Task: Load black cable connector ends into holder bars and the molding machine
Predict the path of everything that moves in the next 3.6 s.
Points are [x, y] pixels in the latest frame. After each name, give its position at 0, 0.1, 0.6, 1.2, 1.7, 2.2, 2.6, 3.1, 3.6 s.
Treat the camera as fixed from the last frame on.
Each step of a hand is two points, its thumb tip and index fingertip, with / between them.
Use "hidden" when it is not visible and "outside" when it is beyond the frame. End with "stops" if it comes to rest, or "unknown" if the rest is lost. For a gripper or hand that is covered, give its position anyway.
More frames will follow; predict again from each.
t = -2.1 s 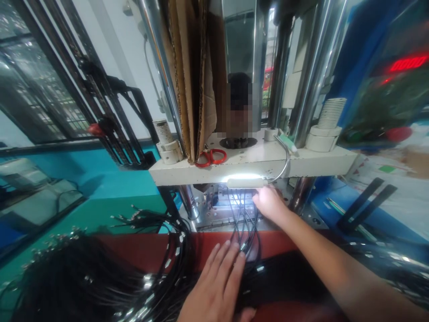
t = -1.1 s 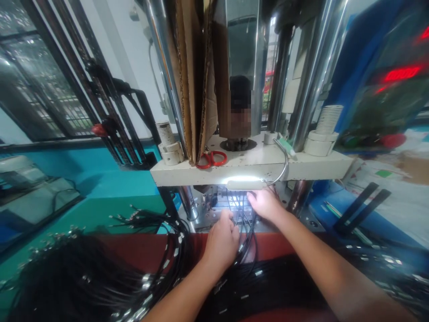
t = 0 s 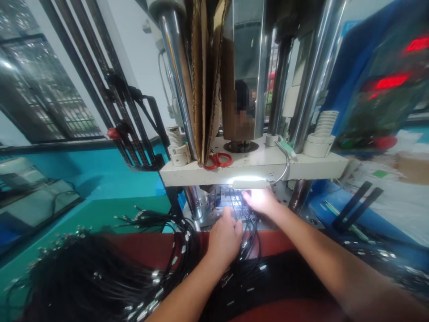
bunch of black cables with white labels: [249, 236] [249, 236] [247, 237] [246, 239] [243, 240] [237, 242] [245, 240] stops
left hand: [239, 221]/[236, 216] [239, 221]/[236, 216] [235, 220]/[233, 213] [233, 219]/[231, 211] [231, 218]/[230, 210] [221, 213]/[227, 204] [230, 201]/[235, 191] [231, 201]/[236, 188] [230, 198]/[238, 187]

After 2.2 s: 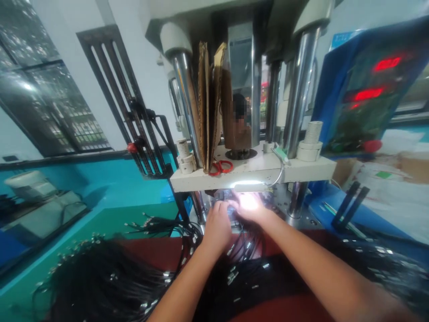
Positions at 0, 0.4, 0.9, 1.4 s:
left hand: [225, 215]/[231, 206] [233, 204]/[238, 194] [234, 204]/[239, 192] [233, 201]/[241, 191]
right hand: [234, 200]/[236, 194] [266, 222]/[260, 218] [268, 226]/[260, 218] [270, 224]/[261, 217]

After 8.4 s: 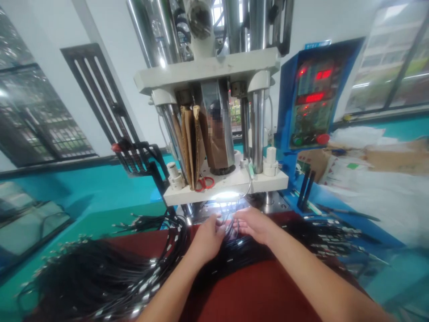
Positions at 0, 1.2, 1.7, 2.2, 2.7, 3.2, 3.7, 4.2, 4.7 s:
bunch of black cables with white labels: [229, 231] [201, 228] stops
left hand: [225, 226]/[224, 218] [228, 250]/[228, 241] [231, 257]/[232, 245] [229, 248]/[228, 247] [231, 255]/[233, 247] [231, 253]/[232, 247] [228, 246]/[229, 247] [231, 254]/[230, 251] [229, 245]/[227, 251]
right hand: [232, 216]/[234, 217] [250, 240]/[244, 236] [249, 240]/[249, 239] [249, 239]/[247, 240] [250, 241]/[248, 241] [248, 236]/[246, 238] [248, 245]/[242, 240] [249, 247]/[247, 244] [246, 244]/[245, 241]

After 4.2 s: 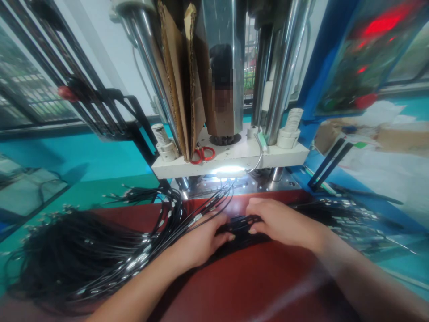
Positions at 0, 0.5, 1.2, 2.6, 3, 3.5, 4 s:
bunch of black cables with metal connectors: [239, 223] [239, 221] [238, 220] [256, 200] [268, 202] [332, 223] [285, 231]
left hand: [231, 235]/[230, 230] [230, 227]/[227, 231] [232, 230]/[230, 227] [225, 221]/[220, 231] [228, 234]/[222, 244] [316, 308]/[291, 245] [289, 283]/[295, 277]
right hand: [252, 227]/[249, 224] [249, 225]/[249, 221] [248, 220]/[252, 220] [302, 192]/[293, 185] [323, 187]/[312, 180] [353, 183]/[329, 191] unknown

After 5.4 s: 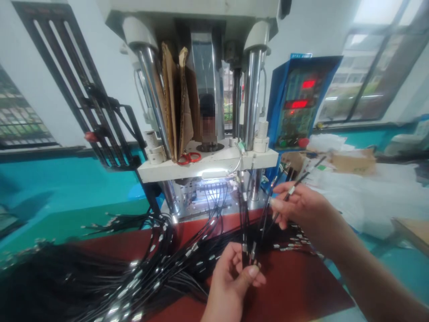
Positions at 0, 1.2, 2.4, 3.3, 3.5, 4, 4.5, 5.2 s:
bunch of black cables with metal connectors: [255, 237] [249, 234] [248, 227] [254, 224] [252, 223] [254, 221] [250, 219] [254, 221]
left hand: [259, 265]/[252, 261] [256, 262]/[254, 260] [256, 261]/[250, 246] [251, 249]/[249, 251] [252, 246]/[249, 240] [260, 237]/[258, 227] [254, 228]/[256, 220] [262, 233]/[261, 232]
right hand: [273, 202]/[274, 195] [289, 147]/[279, 153] [247, 185]/[250, 190] [248, 190]/[246, 192] [247, 195]/[244, 193] [242, 191]/[240, 185] [248, 197]/[253, 202] [248, 194]/[249, 197]

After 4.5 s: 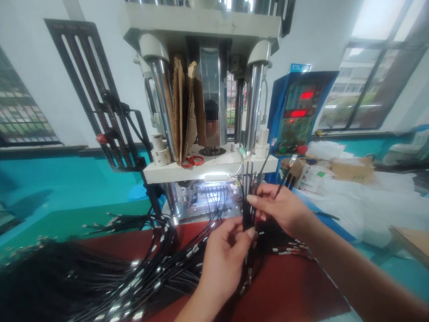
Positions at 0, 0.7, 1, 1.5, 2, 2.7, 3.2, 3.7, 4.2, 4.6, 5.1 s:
bunch of black cables with metal connectors: [250, 220] [254, 223] [254, 240] [271, 263] [276, 269] [279, 266] [276, 270] stops
left hand: [254, 229]/[256, 222] [262, 234]/[261, 234] [262, 250]/[276, 257] [282, 276]/[289, 274] [280, 256]/[286, 258] [288, 256]/[285, 252] [280, 245]/[275, 237] [271, 244]/[266, 240] [262, 242]/[260, 234] [262, 241]/[263, 233] [282, 251]/[276, 243]
right hand: [249, 200]/[253, 204] [249, 196]/[250, 200] [245, 212]/[245, 216] [260, 210]/[256, 218] [258, 215]/[257, 221] [263, 210]/[254, 214] [265, 233]/[259, 233] [265, 227]/[261, 230] [271, 222]/[268, 222] [270, 218]/[274, 221] [264, 203]/[257, 208]

